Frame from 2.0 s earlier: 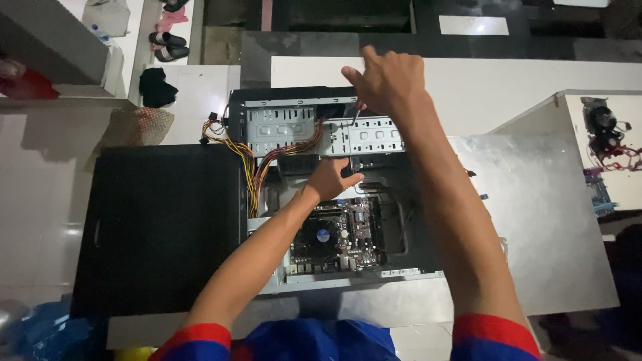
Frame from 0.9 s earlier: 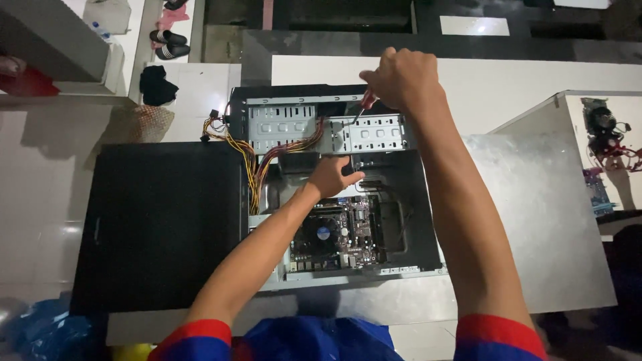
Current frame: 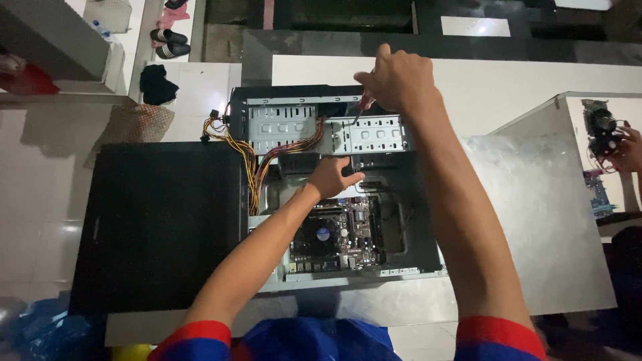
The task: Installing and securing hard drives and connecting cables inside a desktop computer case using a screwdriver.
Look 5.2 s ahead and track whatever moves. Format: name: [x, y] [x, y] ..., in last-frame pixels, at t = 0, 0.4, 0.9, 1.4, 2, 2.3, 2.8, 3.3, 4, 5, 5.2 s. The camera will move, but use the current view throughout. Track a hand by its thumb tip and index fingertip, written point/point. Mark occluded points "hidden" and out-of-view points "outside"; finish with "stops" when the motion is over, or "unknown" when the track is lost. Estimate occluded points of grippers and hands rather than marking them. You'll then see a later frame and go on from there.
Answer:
left hand: [363, 175]/[347, 159] [363, 175]/[347, 159] [364, 175]/[347, 159] [363, 175]/[349, 160] [364, 175]/[343, 180] [363, 176]/[348, 161] [363, 175]/[348, 160] [362, 175]/[347, 159] [365, 175]/[345, 179] [364, 175]/[348, 172] [363, 175]/[349, 165]
right hand: [357, 73]/[386, 65] [353, 84]/[379, 67] [352, 71]/[379, 64] [368, 82]/[373, 75] [357, 76]/[391, 72] [368, 100]/[372, 79] [378, 95]/[370, 88] [367, 101]/[370, 71] [380, 95]/[371, 78] [366, 84]/[378, 84] [366, 80]/[380, 86]

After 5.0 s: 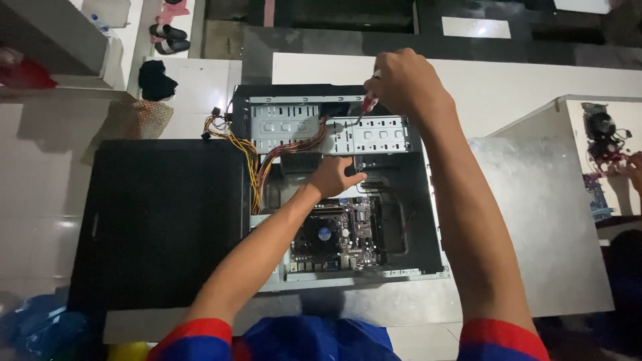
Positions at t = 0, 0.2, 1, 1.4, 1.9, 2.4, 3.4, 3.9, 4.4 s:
left hand: [366, 175]/[350, 172] [365, 175]/[351, 165] [364, 175]/[350, 159] [364, 175]/[350, 159] [364, 174]/[349, 158] [364, 174]/[349, 159] [365, 174]/[350, 159] [366, 174]/[356, 173] [368, 176]/[350, 164]
right hand: [371, 84]/[382, 84] [370, 80]/[384, 86] [371, 86]/[386, 76] [368, 87]/[389, 76] [365, 88]/[388, 76] [365, 84]/[388, 75] [370, 79]/[393, 81] [364, 57]/[376, 85] [378, 49]/[367, 44]

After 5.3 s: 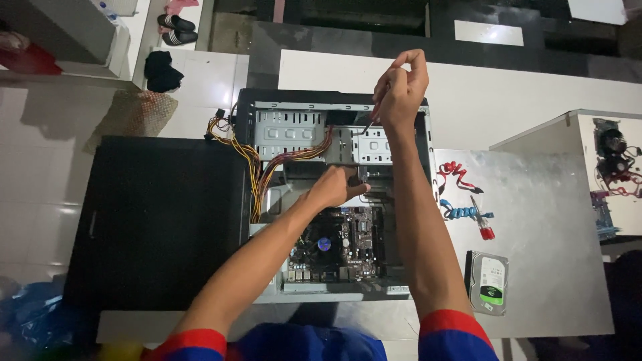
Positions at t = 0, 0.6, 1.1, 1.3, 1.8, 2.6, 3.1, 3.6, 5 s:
large red and black screwdriver: [377, 110] [375, 111] [375, 112] [375, 114] [374, 114] [373, 116] [374, 116] [373, 117] [370, 180]
left hand: [371, 186]/[351, 189] [371, 186]/[346, 188] [370, 185]/[350, 186] [370, 185]/[353, 177] [371, 186]/[346, 187] [370, 186]/[345, 189] [370, 186]/[346, 188] [371, 187]/[351, 184] [347, 201]/[344, 178]
right hand: [398, 69]/[393, 68] [401, 68]/[393, 69] [403, 69]/[396, 68] [404, 70]/[397, 69] [404, 69]/[397, 69] [403, 72]/[398, 69] [406, 69]/[400, 70] [405, 69]/[401, 70] [359, 186]/[372, 179]

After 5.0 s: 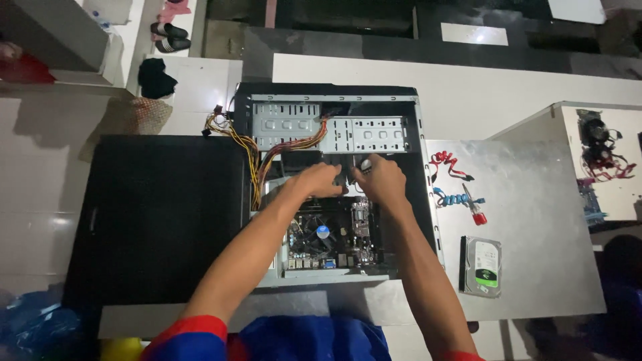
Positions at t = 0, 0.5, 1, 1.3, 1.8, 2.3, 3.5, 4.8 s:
large red and black screwdriver: [364, 167] [362, 167] [364, 170] [368, 172] [386, 184] [513, 260] [451, 255] [454, 265]
left hand: [343, 188]/[339, 168] [339, 191]/[339, 174] [344, 192]/[342, 170] [342, 191]/[342, 169] [337, 191]/[342, 170] [346, 194]/[342, 174] [350, 194]/[341, 176] [314, 165]/[318, 159]
right hand: [353, 172]/[365, 166] [351, 172]/[363, 167] [353, 171]/[365, 169] [351, 169]/[363, 169] [381, 158]/[383, 151] [537, 217]/[531, 203] [440, 252]/[461, 245] [445, 199]/[444, 188]

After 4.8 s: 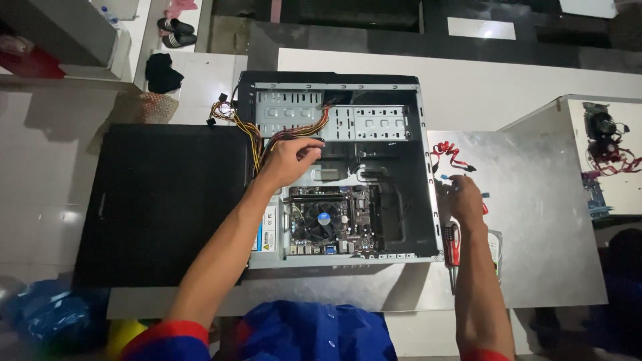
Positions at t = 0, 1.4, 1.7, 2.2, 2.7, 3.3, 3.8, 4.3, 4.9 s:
coiled blue SATA cable: [453, 185] [335, 147] [328, 151] [330, 147] [330, 149] [331, 141] [334, 147] [334, 149] [330, 150]
left hand: [318, 150]/[322, 145] [331, 151]/[330, 137] [331, 154]/[334, 142] [324, 151]/[325, 140] [327, 151]/[334, 141] [324, 145]/[322, 138] [335, 154]/[332, 139] [332, 148]/[332, 143] [334, 155]/[335, 145]
right hand: [449, 189]/[448, 178] [331, 158]/[338, 142] [335, 153]/[336, 145] [333, 157]/[337, 142] [337, 149]/[335, 145] [326, 160]/[338, 134] [336, 154]/[337, 146] [331, 160]/[341, 146] [337, 151]/[337, 146]

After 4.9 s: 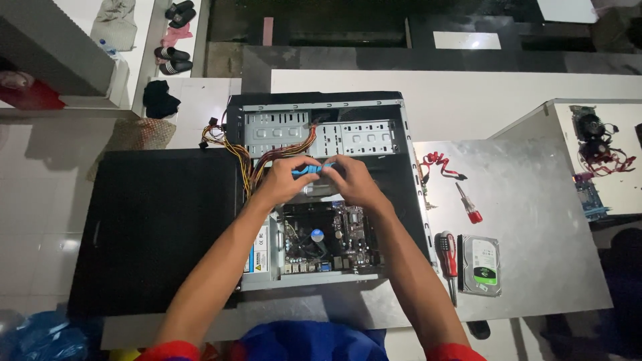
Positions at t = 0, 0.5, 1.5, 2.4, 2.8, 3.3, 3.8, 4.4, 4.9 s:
right hand: [322, 169]/[322, 164] [322, 167]/[323, 156] [326, 170]/[331, 189] [324, 168]/[326, 162] [326, 163]/[331, 171] [322, 168]/[335, 153] [320, 174]/[324, 163] [324, 168]/[332, 181] [321, 173]/[324, 162]

